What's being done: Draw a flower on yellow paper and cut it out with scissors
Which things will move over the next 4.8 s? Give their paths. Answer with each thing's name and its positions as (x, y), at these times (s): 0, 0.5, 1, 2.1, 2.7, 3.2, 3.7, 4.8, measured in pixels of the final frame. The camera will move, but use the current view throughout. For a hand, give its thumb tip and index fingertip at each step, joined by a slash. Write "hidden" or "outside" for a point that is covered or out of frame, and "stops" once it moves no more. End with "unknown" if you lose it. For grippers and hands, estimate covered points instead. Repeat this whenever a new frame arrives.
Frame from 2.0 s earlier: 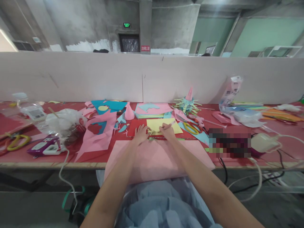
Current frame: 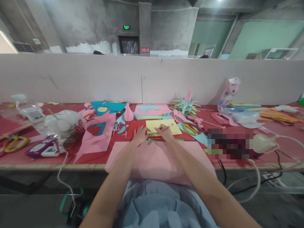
right hand: (155, 128)/(160, 131) (157, 127)/(161, 131) (157, 128)/(161, 131) (159, 127)/(162, 130) (156, 128)/(160, 132) (156, 128)/(160, 132) (158, 128)/(161, 131) (161, 127)/(162, 130)

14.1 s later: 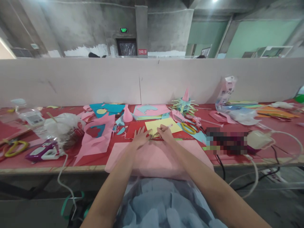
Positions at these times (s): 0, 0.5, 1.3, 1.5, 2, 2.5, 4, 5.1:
right hand: (157, 128)/(161, 132) (158, 127)/(161, 131) (160, 124)/(159, 126) (161, 123)/(161, 124) (157, 127)/(160, 131) (157, 127)/(160, 131) (156, 128)/(160, 131) (166, 123)/(164, 129)

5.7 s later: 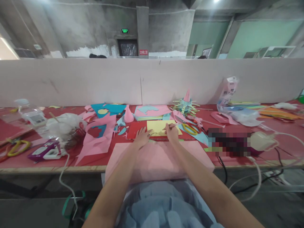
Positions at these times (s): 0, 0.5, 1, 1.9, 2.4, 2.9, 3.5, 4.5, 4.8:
pink pen: (170, 127) (168, 127) (166, 129) (164, 129) (164, 127) (162, 128) (161, 127) (163, 126) (164, 125)
right hand: (166, 123)/(166, 129) (162, 125)/(166, 129) (160, 127)/(165, 131) (158, 127)/(160, 131) (158, 128)/(158, 130) (157, 128)/(158, 130) (157, 128)/(157, 130) (160, 128)/(160, 129) (161, 128)/(161, 128)

